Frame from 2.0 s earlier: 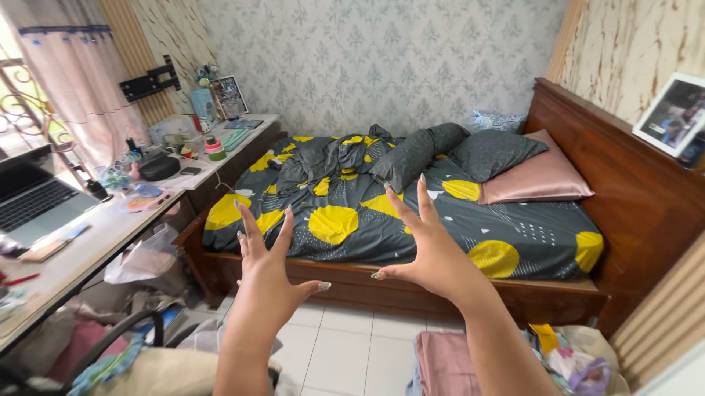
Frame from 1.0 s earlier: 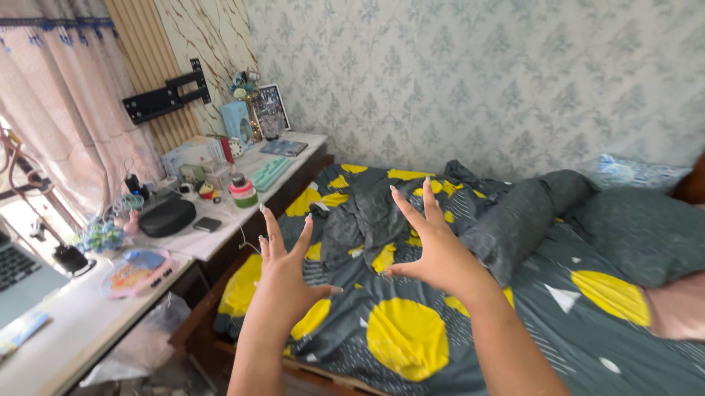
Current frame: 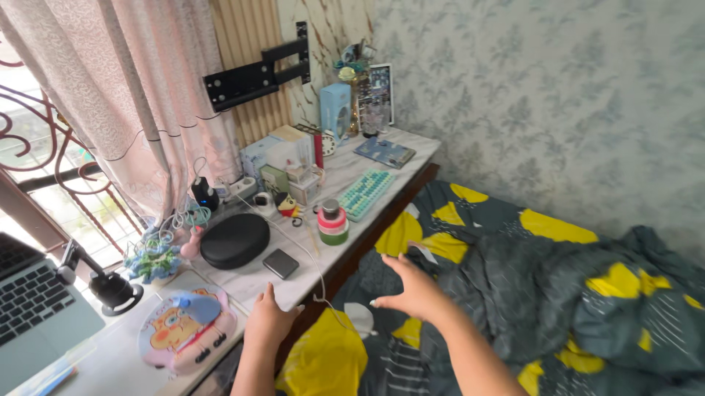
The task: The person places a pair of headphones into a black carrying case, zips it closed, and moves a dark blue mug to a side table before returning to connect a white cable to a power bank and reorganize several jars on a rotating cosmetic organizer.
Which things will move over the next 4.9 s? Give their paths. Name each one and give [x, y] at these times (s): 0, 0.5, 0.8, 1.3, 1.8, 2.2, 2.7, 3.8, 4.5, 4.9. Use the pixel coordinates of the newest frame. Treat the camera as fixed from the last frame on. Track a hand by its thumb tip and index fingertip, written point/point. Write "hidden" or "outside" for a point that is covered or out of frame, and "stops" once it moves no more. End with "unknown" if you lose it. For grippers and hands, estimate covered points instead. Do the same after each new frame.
grey power bank: [281, 263] [281, 263] [281, 263] [285, 264] [284, 266] [286, 269] [248, 251] [203, 204] [198, 187] [188, 149]
white charging cable: [323, 293] [323, 293] [323, 293] [323, 293] [329, 303] [319, 291] [269, 208] [246, 176] [249, 166] [244, 146]
left hand: [301, 309]/[267, 281] [291, 269]/[260, 246] [294, 272]/[272, 251] [295, 276]/[267, 253] [295, 269]/[259, 257] [281, 265]/[279, 265] [238, 242]/[238, 234] [184, 206]/[194, 193] [177, 189]/[189, 180] [156, 152]/[173, 139]
right hand: [377, 304]/[386, 254] [336, 304]/[348, 282] [341, 330]/[349, 304] [351, 340]/[350, 334] [356, 335]/[355, 337] [352, 312]/[350, 322] [296, 197]/[283, 207] [213, 177]/[216, 177] [219, 166]/[221, 168] [225, 138]/[220, 132]

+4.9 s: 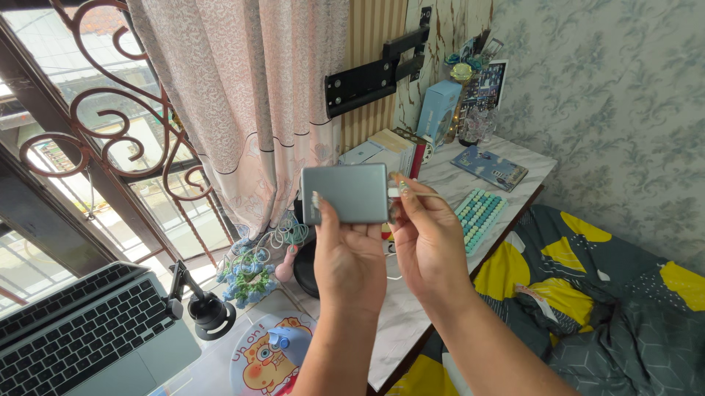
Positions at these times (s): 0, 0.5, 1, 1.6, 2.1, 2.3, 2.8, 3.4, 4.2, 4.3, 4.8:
grey power bank: [346, 194] [355, 166] [358, 161] [356, 161] [348, 168] [347, 170] [348, 170] [377, 166] [371, 192] [363, 200] [338, 244]
white charging cable: [413, 194] [383, 276] [382, 272] [379, 273] [378, 273] [377, 272] [377, 270] [371, 273] [363, 281] [356, 286] [326, 301]
left hand: [321, 205]/[335, 182] [292, 177]/[338, 146] [293, 167]/[341, 142] [295, 163]/[339, 140] [289, 171]/[333, 147] [289, 173]/[333, 149] [292, 176]/[332, 150] [323, 143]/[359, 144] [347, 153]/[369, 163] [342, 164]/[362, 174] [321, 254]/[328, 252]
right hand: [410, 193]/[401, 182] [416, 187]/[402, 181] [415, 186]/[402, 183] [411, 187]/[398, 184] [398, 198]/[388, 186] [390, 204]/[382, 184] [389, 205]/[383, 184] [394, 218]/[381, 203] [398, 211]/[382, 216] [381, 219]/[371, 221] [348, 254]/[345, 260]

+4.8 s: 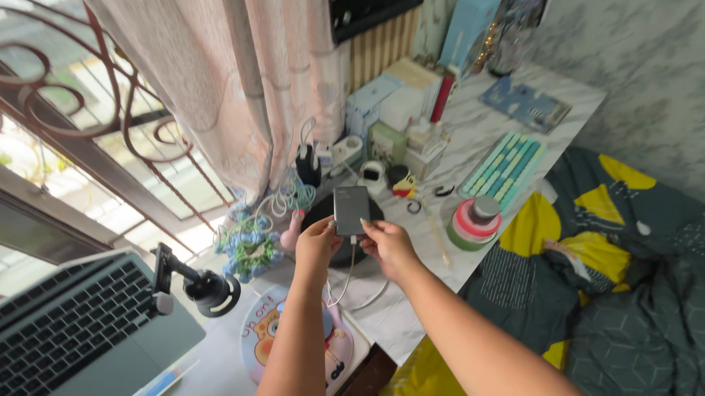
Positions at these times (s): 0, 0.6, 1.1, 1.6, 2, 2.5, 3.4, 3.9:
grey power bank: [351, 210] [344, 225] [336, 221] [336, 220] [336, 220] [336, 220] [336, 220] hidden
stacked pink and green jars: [474, 227] [474, 227] [474, 227] [474, 227] [464, 230] [458, 222] [451, 210] outside
small dark jar with silver lid: [484, 210] [484, 210] [484, 210] [484, 210] [483, 211] [483, 211] [496, 180] outside
left hand: [333, 222]/[340, 219] [328, 249]/[327, 229] [320, 243]/[311, 221] [425, 248]/[403, 202] [483, 257]/[458, 201] [489, 238]/[459, 204] [515, 240]/[467, 181] outside
right hand: [365, 222]/[361, 229] [356, 230]/[357, 245] [342, 241]/[349, 241] [450, 244]/[497, 216] [473, 234]/[494, 193] [479, 228]/[494, 197] [498, 205]/[515, 166] outside

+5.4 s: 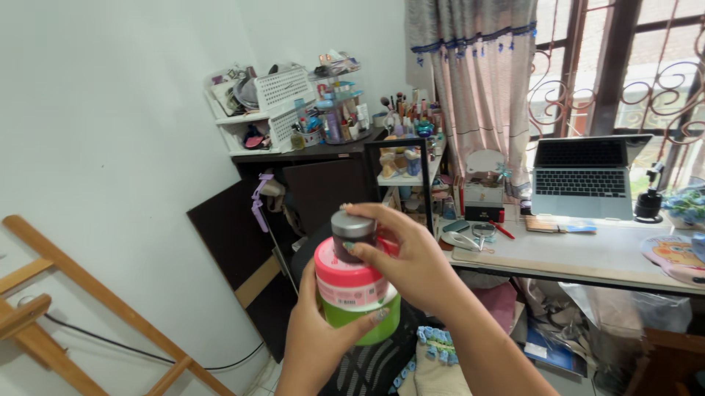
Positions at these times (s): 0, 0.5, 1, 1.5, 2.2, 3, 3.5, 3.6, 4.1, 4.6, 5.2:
stacked pink and green jars: [357, 293] [272, 250] [152, 232] [159, 214] [245, 159] [283, 132] [297, 132] [299, 131] [303, 131] stops
small dark jar with silver lid: [354, 234] [261, 195] [151, 187] [162, 180] [249, 136] [291, 116] [305, 118] [306, 117] [310, 117] [314, 116] [315, 113]
left hand: [382, 315]/[332, 250] [296, 262]/[258, 215] [177, 245]/[164, 201] [177, 229]/[174, 193] [257, 169]/[251, 147] [295, 136]/[286, 123] [311, 138]/[298, 126] stops
right hand: [352, 251]/[345, 207] [267, 206]/[259, 174] [157, 195]/[156, 167] [168, 189]/[169, 165] [252, 141]/[251, 126] [292, 121]/[294, 109] [306, 123]/[309, 111] [307, 123]/[310, 111] [311, 122]/[313, 111] [314, 121]/[316, 111] [316, 120]/[318, 107]

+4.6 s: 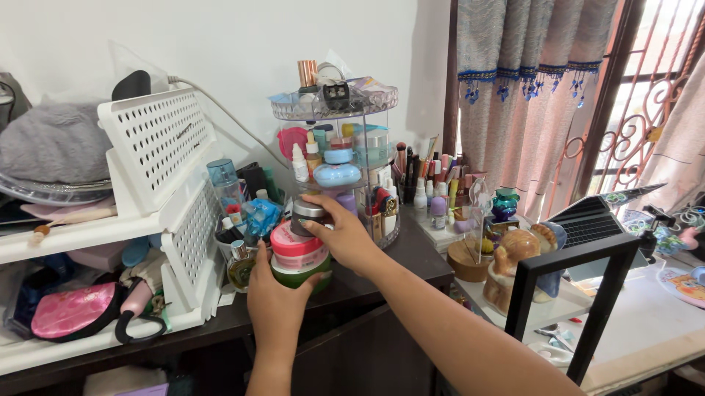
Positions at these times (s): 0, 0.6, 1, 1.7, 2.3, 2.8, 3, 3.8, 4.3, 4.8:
small dark jar with silver lid: [311, 216] [322, 208] [375, 209] [379, 194] [381, 157] [379, 186] [376, 189] [356, 196] [373, 179] [363, 134]
left hand: [322, 273]/[260, 241] [322, 274]/[266, 238] [323, 273]/[265, 244] [335, 236]/[322, 203] [328, 214]/[311, 174] [323, 212]/[303, 171] [320, 212]/[300, 170] [322, 214]/[306, 173] [314, 218]/[300, 178] [331, 226]/[319, 191]
right hand: [306, 227]/[303, 199] [320, 224]/[320, 190] [371, 208]/[388, 173] [371, 200]/[385, 167] [374, 166]/[402, 129] [382, 188]/[404, 151] [380, 191]/[400, 154] [359, 206]/[362, 156] [371, 185]/[378, 155] [353, 147]/[391, 116]

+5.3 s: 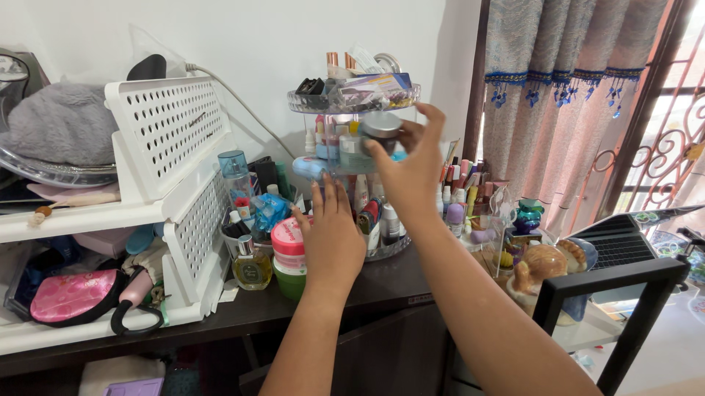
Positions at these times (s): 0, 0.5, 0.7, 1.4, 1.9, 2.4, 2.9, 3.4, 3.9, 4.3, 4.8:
small dark jar with silver lid: [381, 132] [404, 143] [399, 143] [404, 142] [414, 154] [284, 208] [293, 214] [293, 219] [293, 219] [293, 219] hidden
left hand: [353, 222]/[336, 184] [346, 226]/[333, 182] [345, 227]/[333, 181] [352, 227]/[338, 184] [353, 215]/[337, 182] [311, 211]/[292, 197] [312, 226]/[279, 205] [307, 224]/[254, 184] [341, 327]/[326, 218] outside/[535, 243] unknown
right hand: [369, 143]/[417, 104] [391, 154]/[436, 121] [388, 151]/[429, 118] [394, 157]/[422, 128] [399, 168]/[434, 144] [304, 255]/[322, 184] [328, 236]/[334, 196] [346, 236]/[357, 195] [362, 330]/[375, 209] outside/[635, 261] unknown

